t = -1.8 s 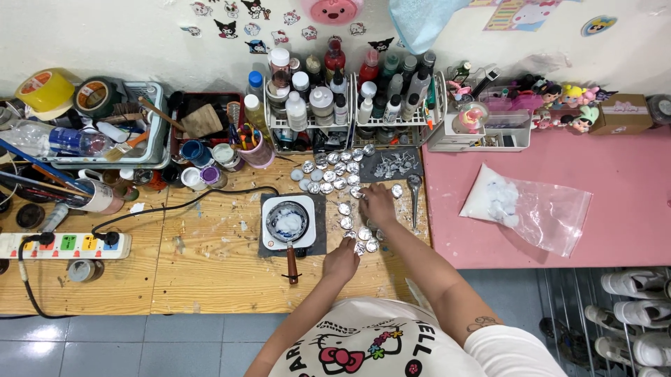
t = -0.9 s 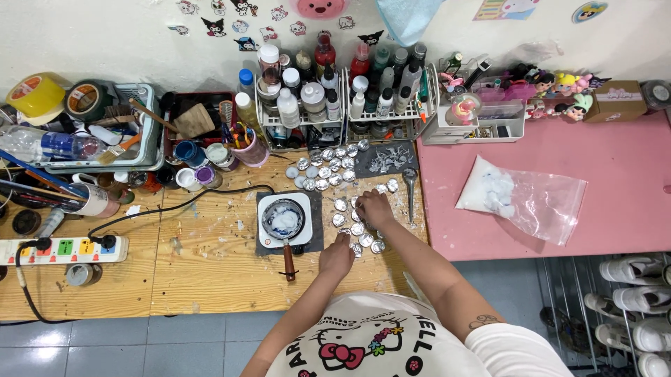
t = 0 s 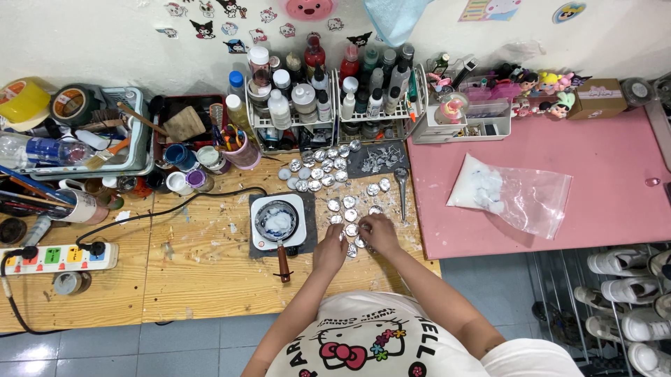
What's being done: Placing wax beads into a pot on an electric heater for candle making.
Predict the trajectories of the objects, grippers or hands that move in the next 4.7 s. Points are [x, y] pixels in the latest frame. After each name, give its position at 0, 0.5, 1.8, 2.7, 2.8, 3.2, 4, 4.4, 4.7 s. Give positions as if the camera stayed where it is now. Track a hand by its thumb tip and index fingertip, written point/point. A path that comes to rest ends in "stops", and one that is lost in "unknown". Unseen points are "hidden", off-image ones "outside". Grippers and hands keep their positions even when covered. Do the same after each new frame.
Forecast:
left hand: [346, 240]/[341, 225] [347, 250]/[347, 238] [341, 276]/[341, 271] [343, 253]/[345, 247] [345, 252]/[347, 246] [346, 255]/[348, 251] [347, 260]/[350, 254] stops
right hand: [359, 230]/[361, 226] [365, 223]/[370, 216] [357, 154]/[350, 144] [350, 192]/[352, 183] [338, 178]/[336, 167] [307, 163]/[293, 154] [319, 165]/[307, 159] [322, 176]/[315, 171] [338, 186]/[335, 177]

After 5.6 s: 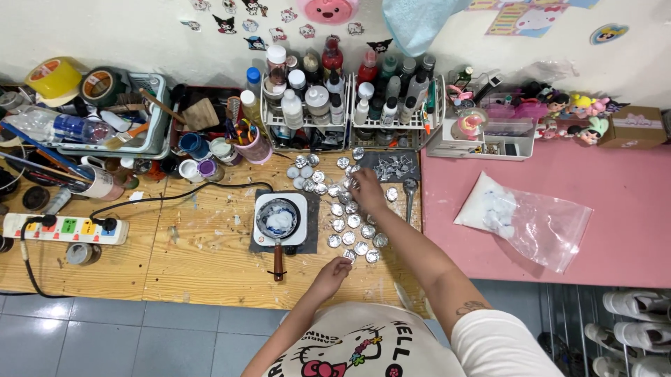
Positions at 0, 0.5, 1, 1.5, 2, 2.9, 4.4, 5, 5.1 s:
metal spoon: [410, 197] [410, 197] [410, 197] [407, 199] [429, 213] [307, 250] [318, 242] [301, 229] [286, 231]
small aluminum tealight cup: [353, 184] [397, 226] [395, 226] stops
left hand: [348, 270]/[350, 264] [341, 271]/[329, 258] [344, 273]/[339, 258] [311, 295]/[314, 287] [278, 294]/[287, 288] [268, 268]/[269, 274] [297, 259]/[294, 258] [269, 288]/[271, 274] [257, 279]/[264, 277]
right hand: [351, 191]/[352, 176] [401, 228]/[403, 220] [403, 226]/[405, 223] [405, 212]/[414, 212] [426, 227]/[431, 228] [323, 254]/[317, 251] [348, 253]/[339, 246] [325, 249]/[319, 238] [302, 250]/[298, 237]

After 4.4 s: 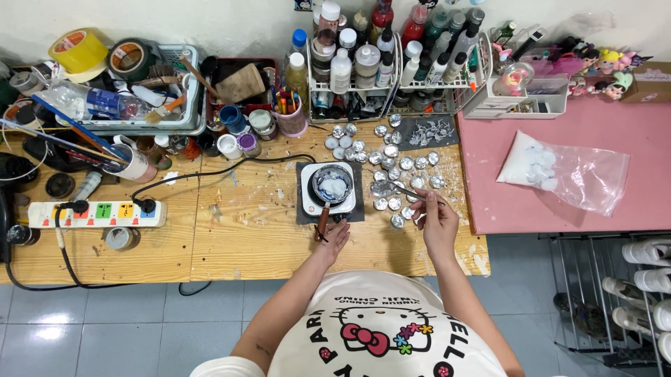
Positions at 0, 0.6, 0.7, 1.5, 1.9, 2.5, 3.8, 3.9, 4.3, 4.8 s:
metal spoon: [394, 190] [376, 178] [364, 179] [336, 190] [339, 186] [329, 190] [334, 184] stops
left hand: [346, 222]/[340, 223] [334, 243]/[329, 233] [323, 236]/[324, 236] [324, 228]/[325, 238] stops
right hand: [431, 194]/[416, 192] [406, 193]/[395, 186] [386, 194]/[377, 184] [348, 201]/[343, 192] [350, 199]/[349, 189] [342, 207]/[333, 195] [344, 202]/[341, 194] [346, 202]/[340, 192] [353, 204]/[338, 195] [350, 203]/[335, 198]

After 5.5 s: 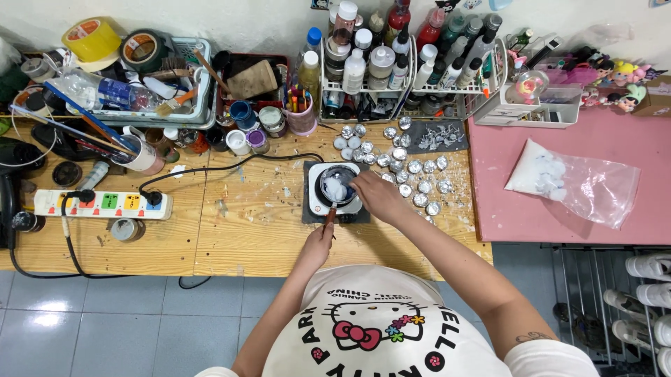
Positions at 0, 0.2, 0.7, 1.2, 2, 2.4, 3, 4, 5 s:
metal spoon: [345, 178] [342, 177] [349, 183] [341, 193] [345, 182] [345, 184] [342, 184] [343, 185] [336, 184]
right hand: [355, 185]/[356, 182] [357, 192]/[352, 183] [361, 182]/[362, 183] [352, 201]/[348, 195] [355, 195]/[353, 189] [356, 199]/[353, 193] [354, 195]/[353, 189] [355, 197]/[351, 189] [352, 203]/[340, 193]

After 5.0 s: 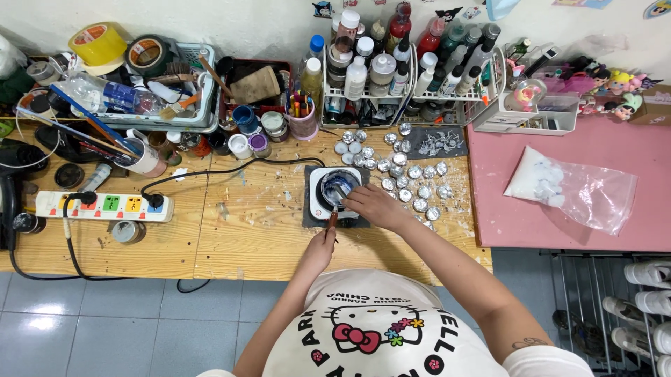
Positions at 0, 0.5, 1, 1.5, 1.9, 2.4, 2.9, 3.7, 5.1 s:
metal spoon: [339, 190] [350, 194] [346, 192] [345, 192] [353, 181] [342, 188] [351, 182] [338, 192] [342, 195]
right hand: [355, 208]/[342, 199] [361, 209]/[356, 201] [356, 205]/[353, 199] [354, 202]/[354, 197] [361, 183]/[361, 188] [351, 206]/[348, 199] [360, 181]/[363, 183] [347, 208]/[342, 200] [354, 211]/[348, 202]

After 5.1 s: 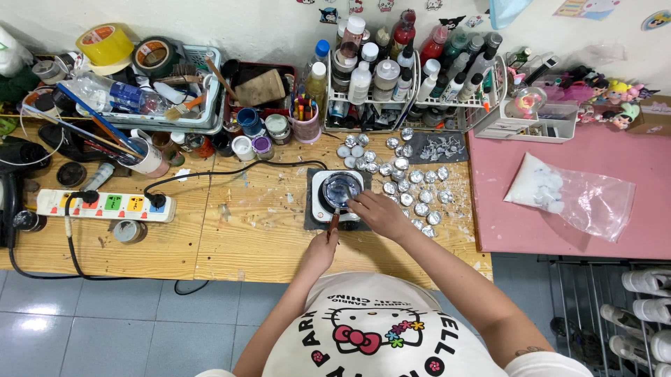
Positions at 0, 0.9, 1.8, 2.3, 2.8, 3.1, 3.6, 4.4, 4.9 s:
left hand: [336, 229]/[334, 245] [335, 229]/[332, 245] [336, 230]/[332, 246] [342, 229]/[341, 240] [345, 232]/[342, 249] [339, 229]/[338, 237] [340, 229]/[339, 239] [346, 227]/[345, 240] [354, 226]/[357, 244]
right hand: [356, 212]/[350, 203] [368, 209]/[353, 196] [358, 213]/[346, 204] [368, 211]/[355, 198] [370, 214]/[357, 198] [378, 211]/[358, 199] [367, 209]/[355, 196] [370, 219]/[359, 202] [359, 215]/[354, 196]

